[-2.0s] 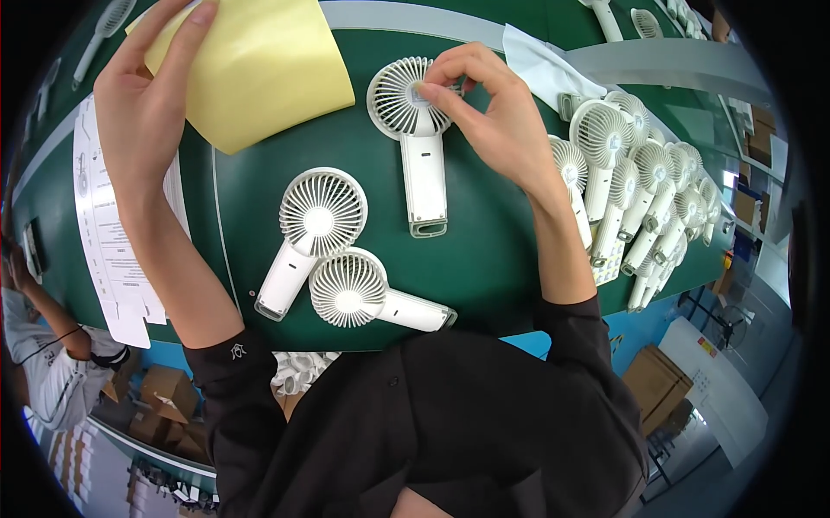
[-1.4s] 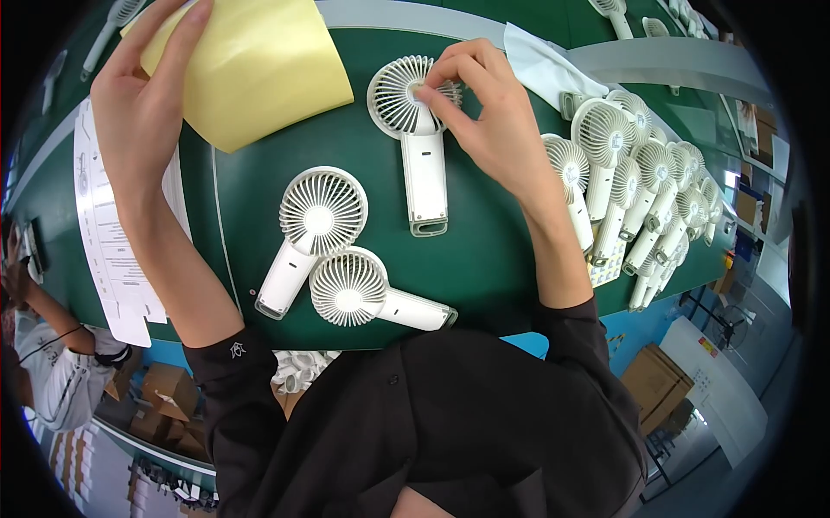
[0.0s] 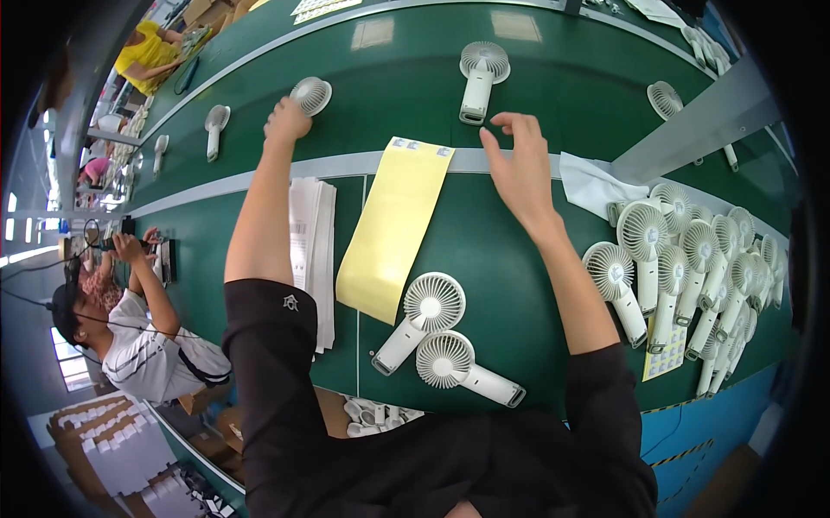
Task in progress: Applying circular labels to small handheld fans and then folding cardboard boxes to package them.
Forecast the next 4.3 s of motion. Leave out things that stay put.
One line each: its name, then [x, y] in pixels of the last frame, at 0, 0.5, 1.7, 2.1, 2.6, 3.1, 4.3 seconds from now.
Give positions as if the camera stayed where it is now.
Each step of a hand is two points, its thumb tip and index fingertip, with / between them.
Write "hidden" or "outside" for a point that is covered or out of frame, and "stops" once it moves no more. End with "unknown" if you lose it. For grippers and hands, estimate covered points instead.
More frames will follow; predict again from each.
yellow label sheet: [392, 228] [392, 228] [401, 217] [375, 230] [357, 230] hidden [361, 233]
white handheld fan: [303, 105] [406, 74] [546, 208] [516, 208] [494, 203] [495, 200] [476, 228]
round label: [442, 152] hidden [443, 140] [414, 143] [384, 135] hidden [398, 140]
left hand: [298, 115]/[282, 106] [419, 98]/[378, 79] [422, 148]/[386, 136] [370, 147]/[366, 126] [329, 153]/[341, 136] unknown
right hand: [482, 130]/[496, 116] [441, 116]/[432, 119] [522, 201]/[505, 186] [502, 212]/[493, 199] [489, 219]/[484, 203] [483, 225]/[486, 195] [457, 200]/[464, 174]

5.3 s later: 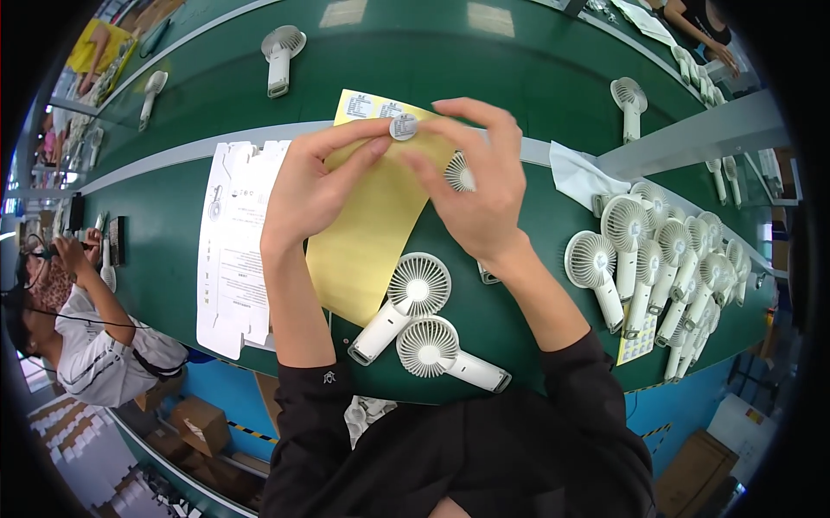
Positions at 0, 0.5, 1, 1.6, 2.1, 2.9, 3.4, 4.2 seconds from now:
yellow label sheet: [363, 220] [360, 223] [366, 225] [364, 224] [362, 224] [362, 249] stops
white handheld fan: [280, 57] [280, 57] [280, 57] [280, 57] [280, 57] [378, 43] [499, 219] [507, 254]
round label: [403, 127] [470, 168] [473, 175] [472, 176] [467, 174] [467, 174] hidden hidden
white cardboard box: hidden hidden hidden hidden hidden [253, 223] [199, 202] [615, 162]
left hand: [383, 146]/[396, 126] [362, 137]/[367, 116] [370, 139]/[358, 117] unknown
right hand: [413, 148]/[423, 130] [475, 167]/[479, 162] [480, 174]/[485, 173] [477, 175]/[484, 174] [482, 193]/[513, 159] [364, 59]/[397, 52] [492, 233]/[515, 215] [579, 204]/[581, 135]

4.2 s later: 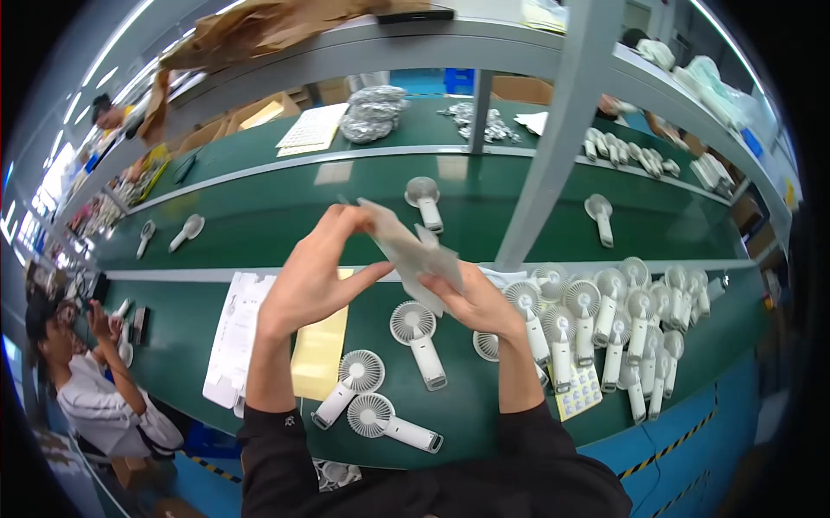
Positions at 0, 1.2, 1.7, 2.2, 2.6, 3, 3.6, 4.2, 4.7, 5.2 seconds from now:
white cardboard box: [409, 253] [330, 257] [360, 273] [358, 237] [460, 190] stops
white cardboard box: hidden hidden hidden [239, 336] [245, 337] [356, 282] [370, 261] [401, 263] [370, 286] [369, 288]
left hand: [380, 271]/[373, 223] [341, 269]/[330, 250] [342, 281]/[338, 270] [314, 249]/[296, 227] [235, 310]/[209, 311] [328, 252]/[310, 245] [387, 281]/[341, 238] [419, 303]/[399, 241] [369, 278]/[364, 251] [368, 289]/[354, 264]
right hand: [416, 285]/[410, 248] [395, 280]/[393, 260] [383, 288]/[386, 265] [401, 260]/[392, 217] [424, 276]/[424, 252] [381, 297]/[376, 267] [413, 298]/[396, 270] [442, 300]/[444, 233] [432, 299]/[439, 256] [404, 311]/[415, 272]

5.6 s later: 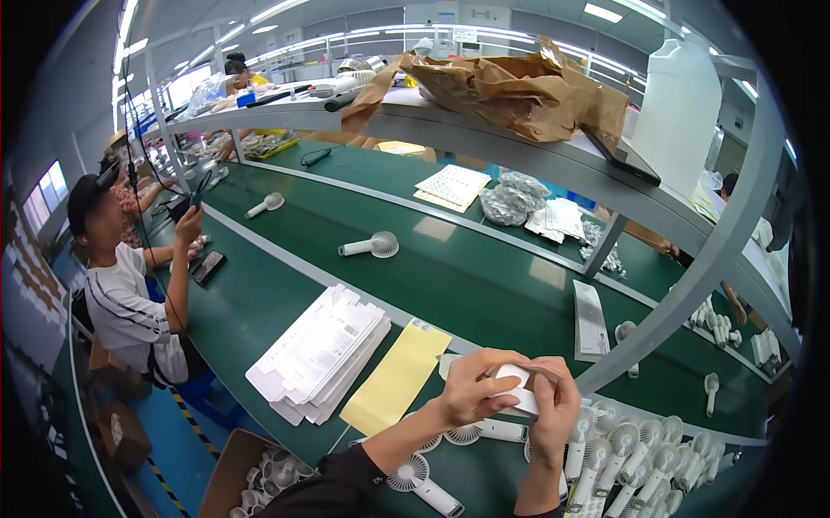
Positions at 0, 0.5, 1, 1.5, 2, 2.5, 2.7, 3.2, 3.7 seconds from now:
white cardboard box: [510, 386] [502, 381] [531, 323] [654, 362] stops
white cardboard box: hidden [316, 343] [316, 343] [297, 320] [497, 349] [516, 356] [519, 355] [527, 353] [531, 355]
left hand: [516, 398]/[518, 380] [513, 395]/[507, 378] [443, 321]/[423, 292] [324, 286]/[297, 281] [486, 349]/[475, 337] [493, 349]/[488, 302] [493, 362]/[495, 321] [493, 401]/[498, 348] [516, 372]/[506, 326]
right hand: [541, 379]/[542, 363] [515, 397]/[521, 373] [538, 370]/[547, 334] [523, 362]/[535, 339] [514, 371]/[539, 340] [513, 390]/[512, 361] [517, 390]/[514, 358] [498, 416]/[534, 340] [549, 371]/[546, 345]

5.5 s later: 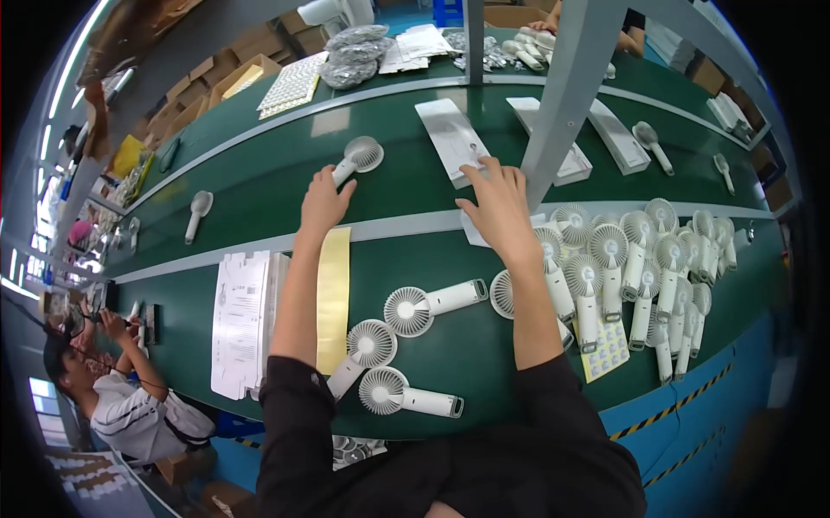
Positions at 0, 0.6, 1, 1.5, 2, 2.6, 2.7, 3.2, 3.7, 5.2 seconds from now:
white handheld fan: [353, 163] [418, 229] [406, 274] stops
white cardboard box: [241, 324] [241, 324] [240, 323] [211, 259] [352, 235] [378, 228] [371, 232] [392, 228] [399, 228] [419, 149]
left hand: [351, 185]/[330, 168] [389, 243]/[387, 220] [252, 271]/[223, 258] [190, 233]/[178, 240] [365, 241]/[292, 210] [387, 251]/[346, 209] [386, 247]/[340, 208] [409, 290]/[351, 214] [397, 243]/[377, 205] [275, 238]/[257, 220]
right hand: [469, 199]/[468, 165] [455, 201]/[459, 169] [454, 208]/[457, 176] [404, 230]/[403, 190] [396, 271]/[375, 230] [414, 246]/[402, 213] [414, 249]/[398, 220] [413, 291]/[432, 171] [449, 205]/[443, 176] [451, 184]/[444, 145]

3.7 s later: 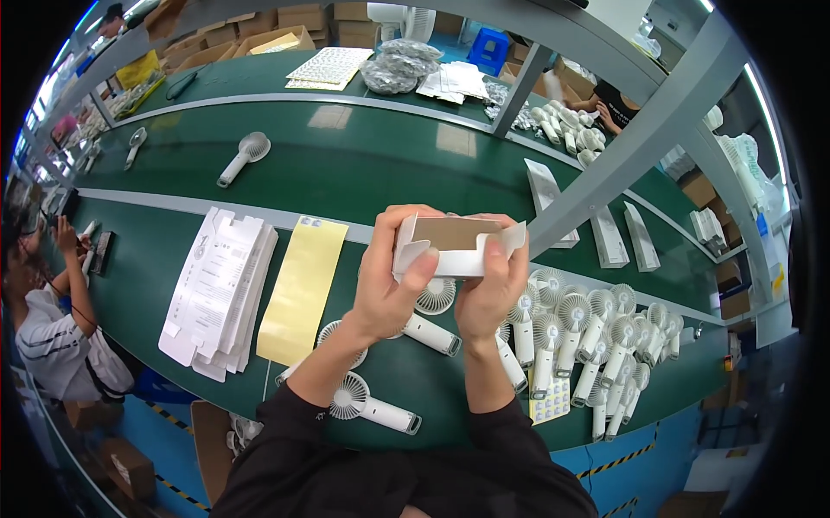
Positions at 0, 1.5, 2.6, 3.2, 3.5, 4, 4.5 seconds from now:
white cardboard box: [456, 246] [462, 180] [534, 183] stops
white cardboard box: [210, 287] [210, 287] [429, 224] [430, 235] [458, 236] [449, 237] [448, 246]
left hand: [438, 258]/[428, 217] [298, 209]/[285, 183] [396, 227]/[367, 180] [410, 276]/[395, 218] [430, 275]/[411, 203] [432, 293]/[413, 219] [430, 258]/[421, 212]
right hand: [493, 240]/[486, 214] [470, 220]/[480, 185] [421, 271]/[411, 232] [438, 285]/[451, 219] [446, 273]/[462, 225] [432, 300]/[464, 206] [481, 245]/[478, 214]

